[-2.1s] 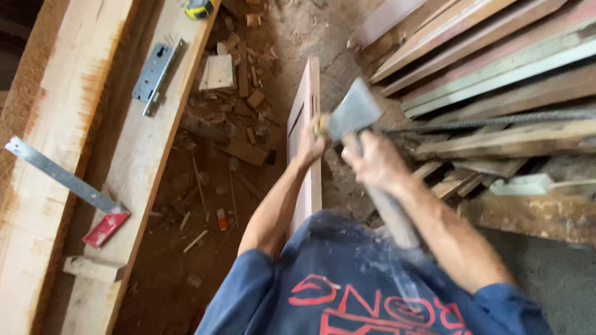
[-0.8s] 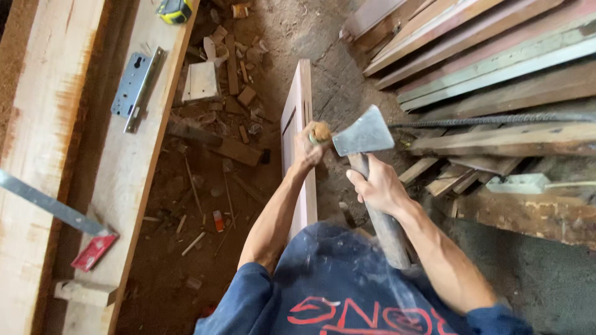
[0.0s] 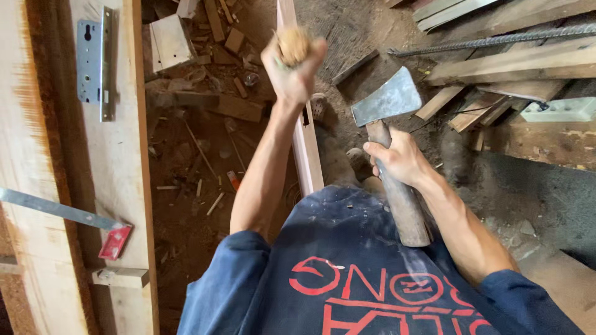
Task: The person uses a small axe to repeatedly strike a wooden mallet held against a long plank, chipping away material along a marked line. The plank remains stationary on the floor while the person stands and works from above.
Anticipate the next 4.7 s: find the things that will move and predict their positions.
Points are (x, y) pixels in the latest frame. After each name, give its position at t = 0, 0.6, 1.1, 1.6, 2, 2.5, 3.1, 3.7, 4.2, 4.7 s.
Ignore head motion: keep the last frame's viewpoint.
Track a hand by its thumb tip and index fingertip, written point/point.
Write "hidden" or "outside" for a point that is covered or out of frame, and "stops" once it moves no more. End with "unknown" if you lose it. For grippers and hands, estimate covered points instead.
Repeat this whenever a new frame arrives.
small axe with wooden handle: (379, 134) (393, 119) (362, 100) (349, 115) (334, 110) (358, 112) (323, 86) (345, 109) (362, 99) (370, 100)
wooden-handled chisel: (292, 48) (311, 90) (309, 84) (310, 109) (304, 85) (304, 79) (294, 73) (310, 119) (306, 66) (309, 68)
left hand: (319, 43)/(307, 46) (330, 86)/(320, 80) (332, 96)/(322, 85) (327, 102)/(318, 96) (321, 91)/(312, 77) (320, 77)/(311, 75) (315, 68)/(311, 59) (327, 101)/(309, 93) (322, 62)/(314, 63) (323, 67)/(311, 58)
right hand: (367, 147)/(373, 147) (377, 133)/(384, 120) (350, 115)/(362, 101) (345, 132)/(356, 122) (323, 118)/(328, 102) (342, 121)/(352, 119) (315, 102)/(330, 91) (335, 122)/(339, 118) (348, 108)/(355, 114) (355, 116)/(362, 120)

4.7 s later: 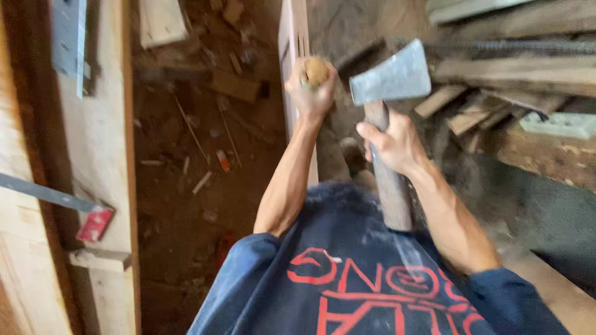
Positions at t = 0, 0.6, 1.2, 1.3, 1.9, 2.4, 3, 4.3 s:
small axe with wooden handle: (376, 115) (367, 135) (370, 136) (372, 134) (330, 107) (327, 94) (377, 132) (377, 152)
wooden-handled chisel: (315, 73) (300, 30) (290, 50) (290, 58) (298, 84) (302, 77) (316, 101) (297, 105)
left hand: (330, 73)/(318, 62) (316, 17)/(310, 16) (312, 43)/(305, 43) (310, 53)/(301, 48) (317, 79)/(313, 66) (327, 87)/(313, 81) (328, 76)/(320, 73) (320, 95)/(310, 92)
right hand: (359, 130)/(366, 134) (354, 144)/(362, 144) (355, 147)/(364, 149) (357, 146)/(365, 145) (321, 127)/(333, 116) (322, 107)/(328, 107) (364, 136)/(368, 141) (361, 162)/(368, 161)

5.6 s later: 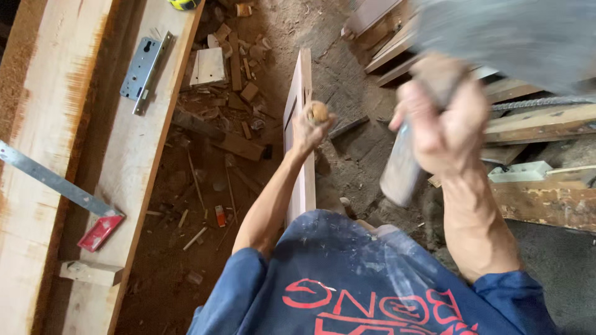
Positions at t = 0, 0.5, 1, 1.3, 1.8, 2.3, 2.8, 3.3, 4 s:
small axe with wooden handle: (438, 86) (371, 106) (348, 159) (364, 121) (341, 161) (366, 142) (367, 122) (359, 100) (373, 89)
wooden-handled chisel: (317, 114) (313, 96) (315, 137) (309, 80) (315, 137) (318, 118) (306, 101) (303, 37) (311, 80)
left hand: (331, 114)/(322, 107) (326, 109)/(324, 102) (323, 141)/(321, 128) (326, 87)/(316, 78) (328, 137)/(325, 125) (334, 119)/(326, 116) (322, 96)/(317, 94) (323, 33)/(315, 32) (329, 83)/(321, 77)
right hand: (396, 111)/(400, 104) (363, 124)/(368, 114) (337, 162)/(346, 149) (355, 129)/(359, 127) (335, 161)/(340, 149) (355, 149)/(361, 153) (358, 128)/(361, 130) (347, 106)/(351, 109) (362, 100)/(365, 92)

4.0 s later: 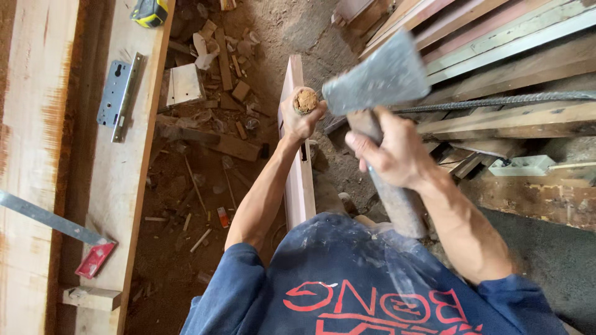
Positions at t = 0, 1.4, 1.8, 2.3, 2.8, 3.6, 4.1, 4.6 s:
small axe with wooden handle: (365, 126) (366, 67) (331, 132) (320, 127) (374, 86) (328, 138) (323, 129) (337, 115)
wooden-handled chisel: (304, 101) (307, 104) (303, 119) (300, 115) (304, 101) (299, 116) (301, 114) (302, 110)
left hand: (322, 105)/(315, 98) (323, 112)/(315, 102) (324, 117)/(322, 96) (318, 116)/(316, 105) (317, 108)/(313, 100) (315, 114)/(311, 98) (320, 112)/(312, 97) (321, 114)/(312, 105)
right hand: (353, 139)/(358, 127) (352, 86)/(361, 70) (325, 144)/(335, 140) (314, 135)/(325, 132) (362, 71)/(348, 83) (324, 141)/(335, 142) (314, 134)/(325, 125) (318, 109)/(329, 106)

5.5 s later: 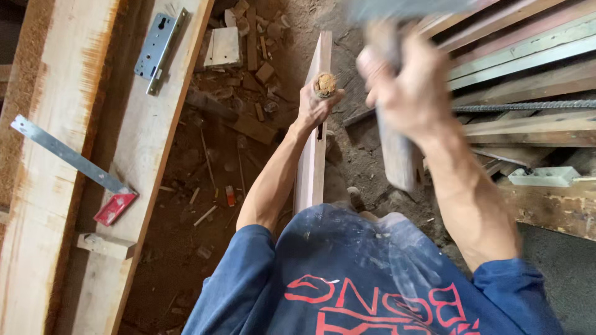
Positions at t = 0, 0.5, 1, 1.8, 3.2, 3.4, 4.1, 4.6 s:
small axe with wooden handle: (386, 48) (371, 84) (374, 84) (345, 100) (350, 95) (362, 92) (378, 83) (410, 45)
wooden-handled chisel: (324, 87) (324, 92) (325, 83) (322, 92) (323, 102) (325, 75) (332, 56) (333, 73)
left hand: (343, 94)/(334, 83) (343, 98)/(332, 88) (338, 91)/(334, 83) (342, 99)/(335, 84) (338, 89)/(328, 78) (338, 83)/(333, 80) (345, 65)/(338, 63) (346, 70)/(341, 64)
right hand: (372, 59)/(378, 64) (367, 96)/(370, 87) (366, 97)/(376, 95) (343, 95)/(353, 90) (343, 105)/(347, 107) (354, 105)/(359, 110) (365, 100)/(370, 105) (392, 47)/(395, 54)

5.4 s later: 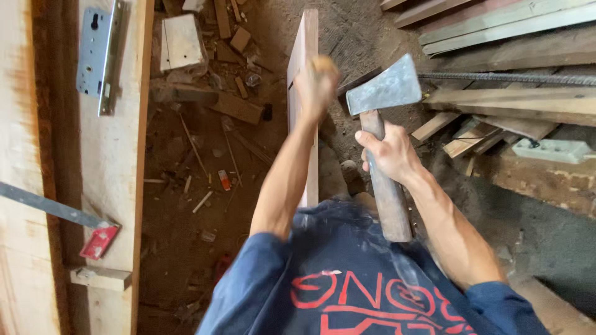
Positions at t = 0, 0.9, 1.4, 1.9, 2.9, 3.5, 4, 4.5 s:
small axe with wooden handle: (372, 125) (373, 138) (376, 139) (379, 152) (370, 172) (508, 200) (376, 166) (364, 176)
wooden-handled chisel: (322, 68) (319, 42) (315, 28) (305, 81) (317, 129) (321, 116) (314, 83) (319, 134)
left hand: (333, 63)/(326, 57) (333, 53)/(330, 48) (327, 47)/(325, 42) (327, 76)/(319, 71) (338, 131)/(329, 118) (341, 121)/(327, 111) (333, 99)/(318, 92) (337, 137)/(326, 124)
right hand: (359, 127)/(362, 131) (360, 148)/(366, 152) (364, 154)/(368, 156) (365, 164)/(371, 163) (363, 187)/(377, 171) (445, 199)/(437, 195) (363, 186)/(370, 173) (347, 164)/(358, 152)

